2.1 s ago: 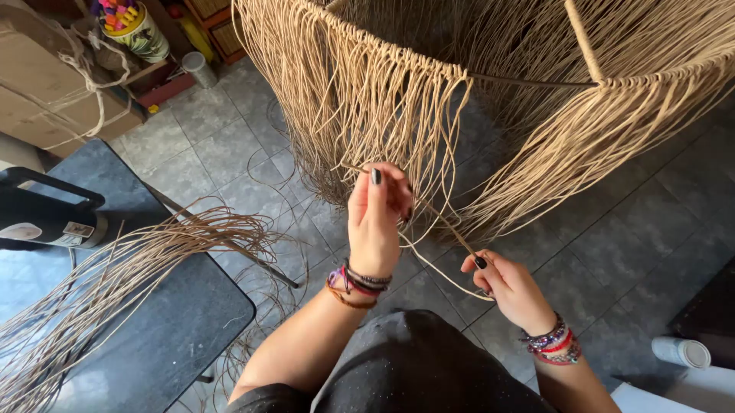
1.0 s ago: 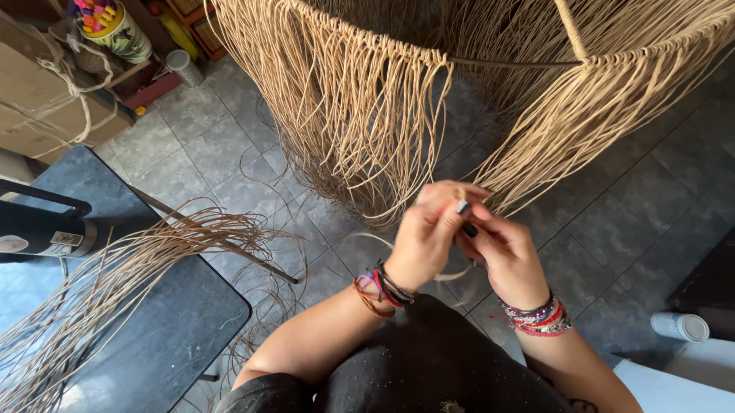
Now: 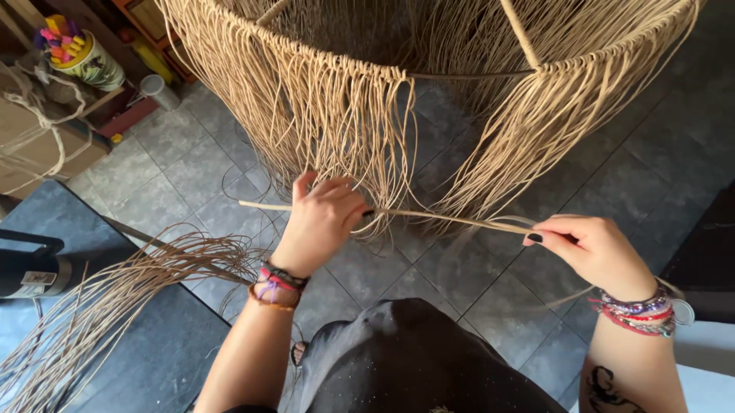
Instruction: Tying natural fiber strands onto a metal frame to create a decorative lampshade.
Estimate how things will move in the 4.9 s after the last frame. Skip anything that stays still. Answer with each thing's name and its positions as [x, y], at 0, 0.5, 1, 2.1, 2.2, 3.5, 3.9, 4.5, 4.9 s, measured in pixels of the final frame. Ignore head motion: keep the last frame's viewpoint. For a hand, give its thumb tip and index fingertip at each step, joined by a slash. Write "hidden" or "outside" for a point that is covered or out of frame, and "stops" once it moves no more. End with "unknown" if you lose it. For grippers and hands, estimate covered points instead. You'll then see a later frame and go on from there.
tan fiber strand: [448, 218] [460, 215] [443, 216] [434, 216] [435, 214] [462, 152] [399, 49] [460, 106] [468, 101]
left hand: [367, 209]/[362, 209] [375, 215]/[368, 224] [371, 229]/[369, 229] [419, 225]/[425, 193] [441, 228]/[444, 186] [426, 170]/[439, 117] [442, 130]/[454, 107] [470, 174]/[469, 172] [461, 87]/[458, 72]
right hand: [541, 235]/[524, 246] [532, 222]/[519, 233] [507, 225]/[499, 234] [461, 217]/[446, 216] [449, 218]/[435, 217] [507, 146]/[493, 137] [468, 61]/[457, 52] [482, 132]/[451, 134] [480, 116]/[477, 107]

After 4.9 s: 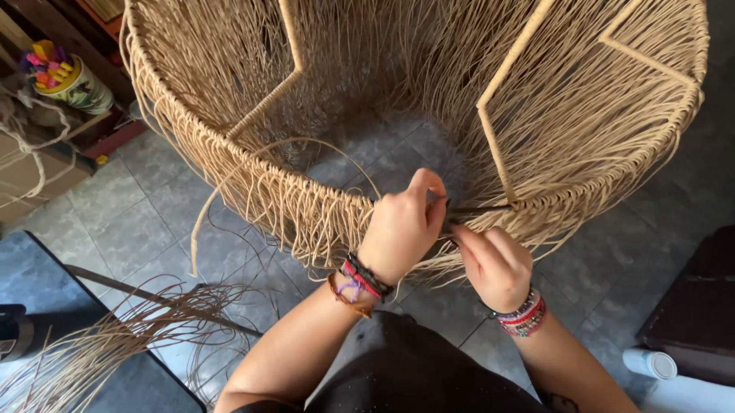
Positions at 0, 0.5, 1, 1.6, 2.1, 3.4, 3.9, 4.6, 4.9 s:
tan fiber strand: [448, 220] [442, 220] [436, 226] [427, 232] [418, 244] [413, 217] [411, 220] [413, 214] [410, 213]
left hand: [441, 206]/[438, 191] [423, 270]/[417, 242] [389, 213]/[395, 205] [399, 224]/[420, 200] [391, 234]/[414, 219] [333, 244]/[353, 234] [322, 245]/[321, 227] [399, 195]/[408, 195] [393, 176]/[405, 180]
right hand: [460, 234]/[457, 226] [456, 243]/[447, 241] [438, 246]/[435, 243] [429, 252]/[423, 249] [415, 258]/[417, 251] [428, 245]/[419, 246] [419, 252]/[414, 239] [427, 245]/[426, 242] [422, 251]/[420, 260]

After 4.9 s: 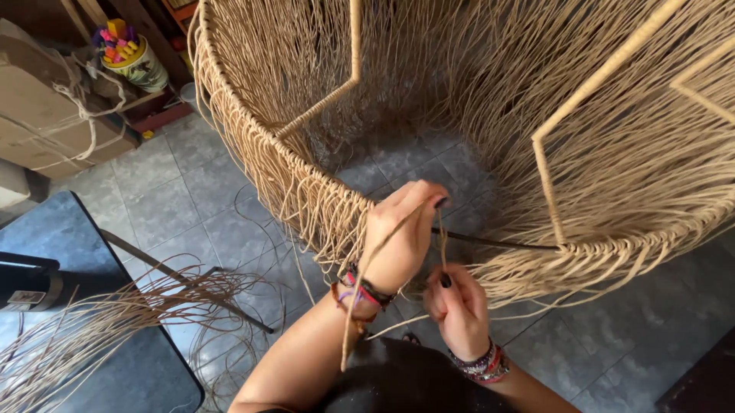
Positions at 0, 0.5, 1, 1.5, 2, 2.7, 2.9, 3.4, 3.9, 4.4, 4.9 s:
tan fiber strand: [442, 239] [444, 258] [447, 245] [422, 249] [412, 248] hidden hidden hidden hidden hidden hidden
tan fiber strand: hidden hidden hidden hidden hidden hidden hidden [72, 398] outside outside [144, 316]
left hand: [433, 200]/[444, 206] [396, 152]/[404, 194] [419, 301]/[437, 324] [402, 277]/[417, 300] [419, 287]/[430, 283] [256, 354]/[251, 335] [158, 384]/[157, 373] outside [25, 411]/[90, 387] [42, 370]/[39, 393] [94, 328]/[117, 299]
right hand: [447, 279]/[444, 288] [441, 280]/[448, 315] [436, 309]/[414, 291] [445, 244]/[438, 234] [431, 235]/[450, 233] [319, 361]/[285, 356] [232, 397]/[193, 393] outside/[74, 410] outside [63, 366]/[79, 359] [204, 328]/[201, 345]

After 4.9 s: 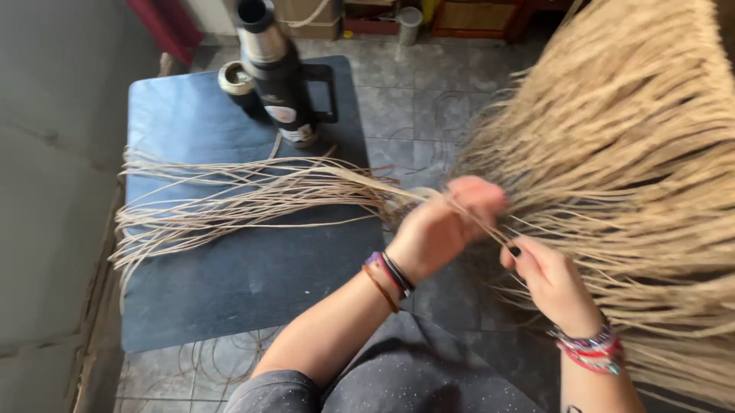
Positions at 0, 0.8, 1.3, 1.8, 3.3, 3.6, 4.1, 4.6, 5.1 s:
tan fiber strand: [465, 212] [566, 257] [576, 248] [605, 314] outside outside outside outside outside
left hand: [470, 204]/[483, 190] [631, 284]/[636, 303] [615, 334]/[600, 349] [651, 321]/[659, 351] outside outside [701, 346]/[696, 349] [665, 352]/[674, 356] outside
right hand: [520, 256]/[508, 268] [609, 317]/[595, 316] [634, 345]/[631, 289] [670, 372]/[638, 358] outside outside outside outside outside

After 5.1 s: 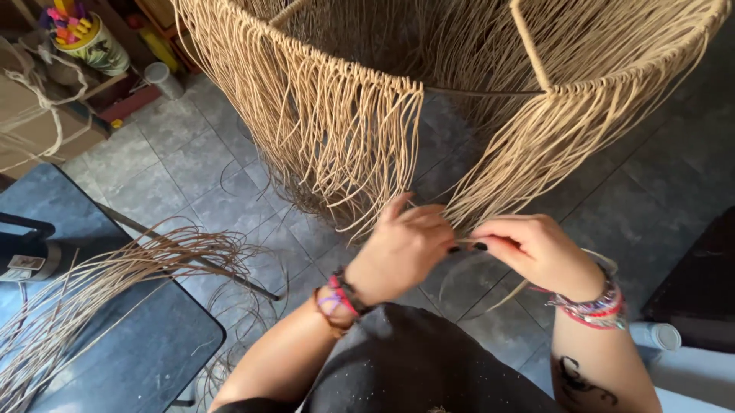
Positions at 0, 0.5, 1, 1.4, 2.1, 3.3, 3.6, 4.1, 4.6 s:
tan fiber strand: [464, 242] [460, 239] [463, 234] [454, 229] [436, 196] [458, 118] [470, 135] [482, 123] [468, 125]
left hand: [439, 245]/[439, 240] [438, 242]/[431, 245] [434, 240]/[433, 243] [453, 244]/[449, 207] [373, 196]/[363, 197] [449, 141]/[436, 131] [473, 194]/[465, 194] [478, 111]/[475, 89] [472, 164]/[467, 164]
right hand: [489, 241]/[476, 242] [482, 237]/[476, 246] [486, 231]/[483, 244] [464, 229]/[452, 227] [505, 214]/[497, 222] [472, 123]/[469, 88] [484, 150]/[461, 164] [490, 144]/[483, 142] [481, 153]/[473, 152]

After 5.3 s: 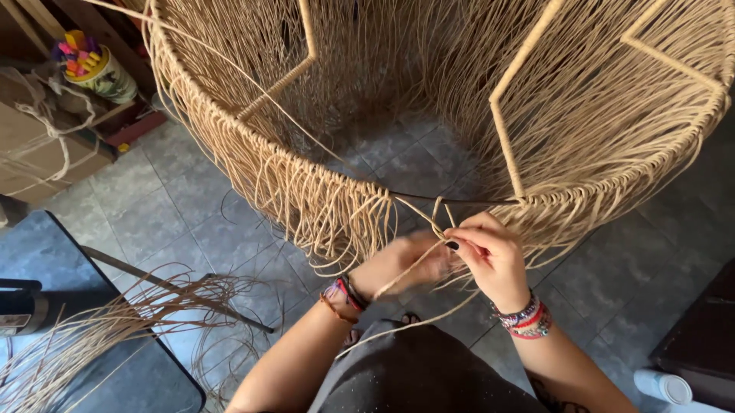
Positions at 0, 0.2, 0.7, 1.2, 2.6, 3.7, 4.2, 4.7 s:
tan fiber strand: [438, 218] [437, 217] [431, 215] [427, 214] [415, 218] [403, 199] [408, 211] [396, 217]
left hand: [445, 275]/[449, 278] [446, 290]/[443, 302] [436, 286]/[436, 300] [428, 290]/[426, 300] [414, 249]/[409, 196] [392, 141]/[391, 147] [374, 246]/[391, 267] [355, 239]/[374, 262]
right hand: [453, 235]/[446, 230] [454, 234]/[447, 228] [448, 232]/[440, 227] [444, 233]/[436, 226] [420, 236]/[407, 237] [418, 245]/[409, 242] [411, 271]/[410, 259] [430, 207]/[424, 200]

